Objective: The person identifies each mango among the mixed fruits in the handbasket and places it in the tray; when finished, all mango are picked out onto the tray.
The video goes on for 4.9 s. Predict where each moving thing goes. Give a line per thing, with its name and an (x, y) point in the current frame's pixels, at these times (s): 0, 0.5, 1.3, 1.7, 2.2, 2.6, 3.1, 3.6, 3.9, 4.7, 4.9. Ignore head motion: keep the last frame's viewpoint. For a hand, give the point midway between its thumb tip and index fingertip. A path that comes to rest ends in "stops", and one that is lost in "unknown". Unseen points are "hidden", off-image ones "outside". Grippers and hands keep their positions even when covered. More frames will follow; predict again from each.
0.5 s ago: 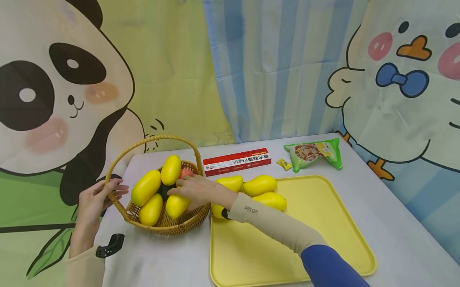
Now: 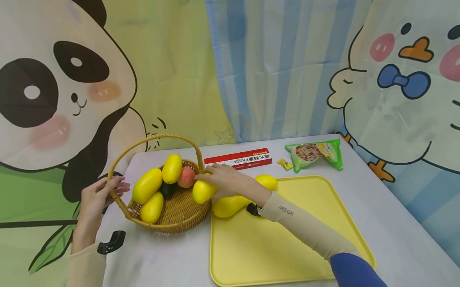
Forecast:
yellow mango: (206, 190) (226, 201) (237, 224) (237, 227) (235, 229) (234, 228) (236, 224) stops
right hand: (200, 190) (222, 201) (231, 226) (230, 229) (230, 232) (227, 229) (204, 207) (179, 187) (169, 176) (162, 174) (163, 175)

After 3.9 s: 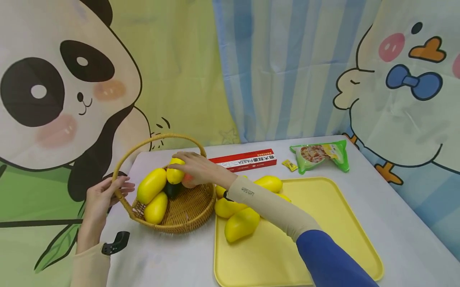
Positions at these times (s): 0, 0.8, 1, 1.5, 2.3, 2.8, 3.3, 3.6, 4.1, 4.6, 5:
yellow mango: (175, 171) (175, 171) (175, 171) (174, 172) (175, 172) (171, 174) (178, 182) (196, 188) (228, 204) (248, 221) (248, 246)
right hand: (174, 176) (167, 175) (167, 175) (168, 175) (169, 175) (165, 177) (172, 184) (190, 190) (223, 206) (243, 225) (242, 249)

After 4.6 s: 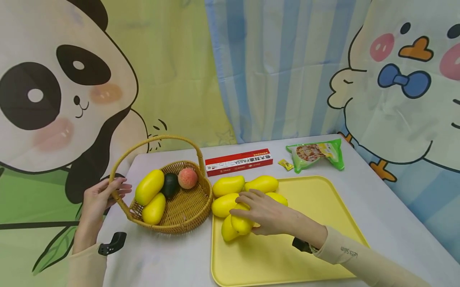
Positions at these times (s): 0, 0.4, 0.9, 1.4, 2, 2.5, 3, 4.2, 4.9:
yellow mango: (243, 219) (243, 243) (243, 262) (242, 264) (245, 266) (247, 260) stops
right hand: (239, 224) (238, 247) (235, 267) (235, 268) (236, 273) (218, 251) (178, 211) (140, 184) (138, 191)

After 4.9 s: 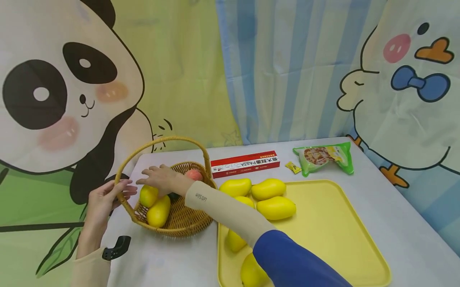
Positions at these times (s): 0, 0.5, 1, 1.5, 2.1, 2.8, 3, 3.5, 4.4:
yellow mango: (151, 192) (151, 194) (151, 193) (153, 190) (172, 198) (222, 209) (237, 219) (261, 232) (273, 242)
right hand: (143, 192) (146, 194) (147, 191) (149, 189) (166, 198) (217, 207) (232, 217) (257, 229) (268, 240)

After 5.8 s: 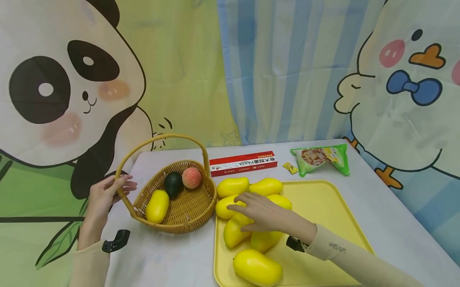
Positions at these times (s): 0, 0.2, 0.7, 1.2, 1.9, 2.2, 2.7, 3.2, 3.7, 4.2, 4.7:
yellow mango: (157, 206) (157, 206) (157, 206) (157, 206) (157, 209) (156, 209) (158, 211) (160, 213) (158, 207) (178, 197) (217, 190)
right hand: (232, 221) (209, 210) (164, 197) (150, 206) (147, 207) (148, 208) (154, 211) (157, 215) (156, 209) (174, 202) (212, 191)

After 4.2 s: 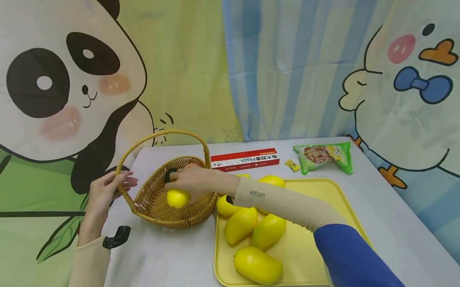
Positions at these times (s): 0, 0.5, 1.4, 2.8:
yellow mango: (178, 195) (218, 188) (291, 184) (305, 200)
right hand: (174, 199) (213, 189) (287, 186) (302, 200)

